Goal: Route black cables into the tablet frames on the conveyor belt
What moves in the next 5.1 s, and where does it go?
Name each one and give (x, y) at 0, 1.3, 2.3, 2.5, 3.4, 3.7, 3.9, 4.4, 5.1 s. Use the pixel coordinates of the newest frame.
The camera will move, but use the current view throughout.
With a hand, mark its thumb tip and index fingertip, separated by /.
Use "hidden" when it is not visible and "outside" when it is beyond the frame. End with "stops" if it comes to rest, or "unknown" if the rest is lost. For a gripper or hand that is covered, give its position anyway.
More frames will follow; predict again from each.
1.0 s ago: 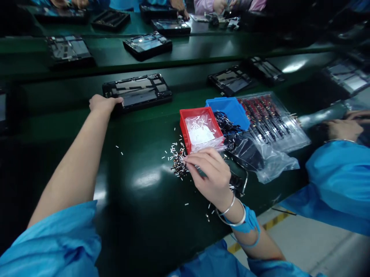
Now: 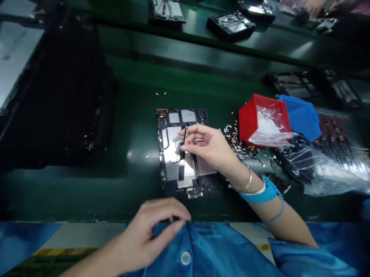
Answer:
black tablet frame with silver panels: (186, 154) (186, 154) (186, 154) (186, 154) (184, 52) (225, 54) stops
thin black flex cable: (184, 142) (166, 133) (165, 146) (165, 146) hidden hidden hidden hidden hidden
thin black flex cable: hidden hidden hidden hidden hidden hidden (259, 159) (248, 165) (217, 179)
left hand: (181, 217)/(192, 213) (165, 168)/(168, 149) (163, 147)/(171, 136) (191, 184)/(200, 166) (192, 73)/(182, 67) (227, 120)/(234, 111) (268, 161)/(264, 164) (250, 167)/(239, 175) (215, 180)/(205, 189)
right hand: (178, 148)/(179, 136) (167, 133)/(169, 135) (200, 133)/(195, 130) (241, 142)/(238, 138) (269, 166)/(266, 166) (301, 179)/(297, 180) (281, 183)/(278, 183) (284, 166)/(279, 165) (245, 174)/(241, 176)

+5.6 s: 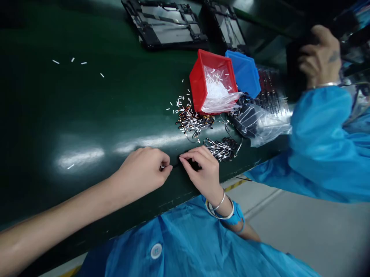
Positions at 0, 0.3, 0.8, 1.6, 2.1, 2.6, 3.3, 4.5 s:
thin black flex cable: (174, 165) (173, 165) (174, 167) (175, 165) (174, 166) (174, 168) (178, 171) (174, 172)
left hand: (169, 166)/(160, 179) (168, 166)/(159, 178) (167, 165)/(159, 178) (166, 166)/(158, 179) (167, 165)/(160, 178) (166, 166)/(160, 178) (171, 172)/(164, 172) (172, 192)/(178, 171)
right hand: (183, 156)/(179, 160) (186, 161)/(178, 159) (184, 160)/(181, 162) (194, 155)/(191, 157) (182, 157)/(182, 161) (186, 169)/(178, 162) (183, 181)/(179, 164) (190, 176)/(181, 169)

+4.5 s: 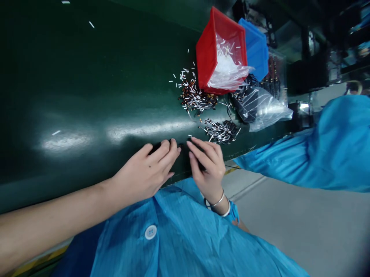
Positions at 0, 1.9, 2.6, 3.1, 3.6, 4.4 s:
black tablet frame with silver panels: outside outside (96, 11) (51, 39) (65, 64) (65, 64)
thin black flex cable: (175, 148) (185, 143) (233, 114) (173, 150) (184, 142) (179, 144)
right hand: (192, 153)/(183, 145) (191, 142)/(188, 143) (232, 116)/(231, 124) (186, 152)/(184, 152) (193, 137)/(190, 142) (194, 137)/(197, 143)

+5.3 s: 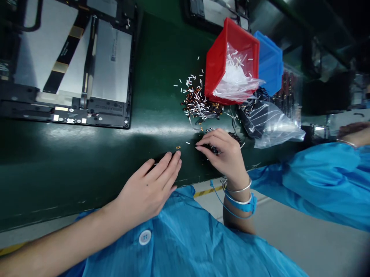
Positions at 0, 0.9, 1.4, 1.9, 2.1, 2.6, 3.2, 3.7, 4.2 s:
right hand: (197, 144)/(195, 148) (197, 153)/(194, 156) (199, 145)/(195, 149) (179, 147)/(174, 149) (185, 150)/(174, 149) (186, 160)/(175, 150) (189, 149)/(183, 146) (186, 143)/(182, 145) (182, 143)/(180, 147)

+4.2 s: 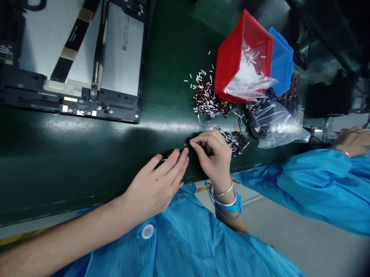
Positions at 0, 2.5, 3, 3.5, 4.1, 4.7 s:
black tablet frame with silver panels: hidden hidden hidden (121, 66) (126, 73) (118, 71)
thin black flex cable: (182, 149) (234, 95) (270, 95) (247, 107) (203, 119) (238, 106)
right hand: (192, 140)/(189, 144) (226, 104)/(228, 107) (261, 103)/(252, 111) (245, 107)/(243, 114) (194, 122)/(198, 127) (253, 94)/(250, 103)

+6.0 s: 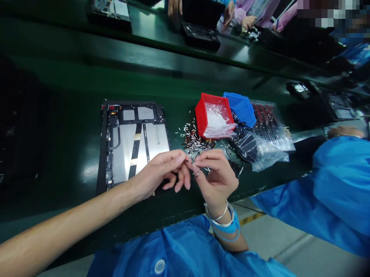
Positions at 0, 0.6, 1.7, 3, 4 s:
thin black flex cable: (193, 163) (185, 177) (205, 150) (197, 156) (192, 156)
left hand: (190, 155)/(191, 168) (189, 155)/(193, 166) (188, 161)/(195, 159) (192, 169)/(190, 172) (195, 165)/(191, 163)
right hand: (194, 165)/(193, 166) (195, 166)/(188, 169) (199, 158)/(201, 162) (193, 160)/(197, 165) (200, 149)/(192, 151)

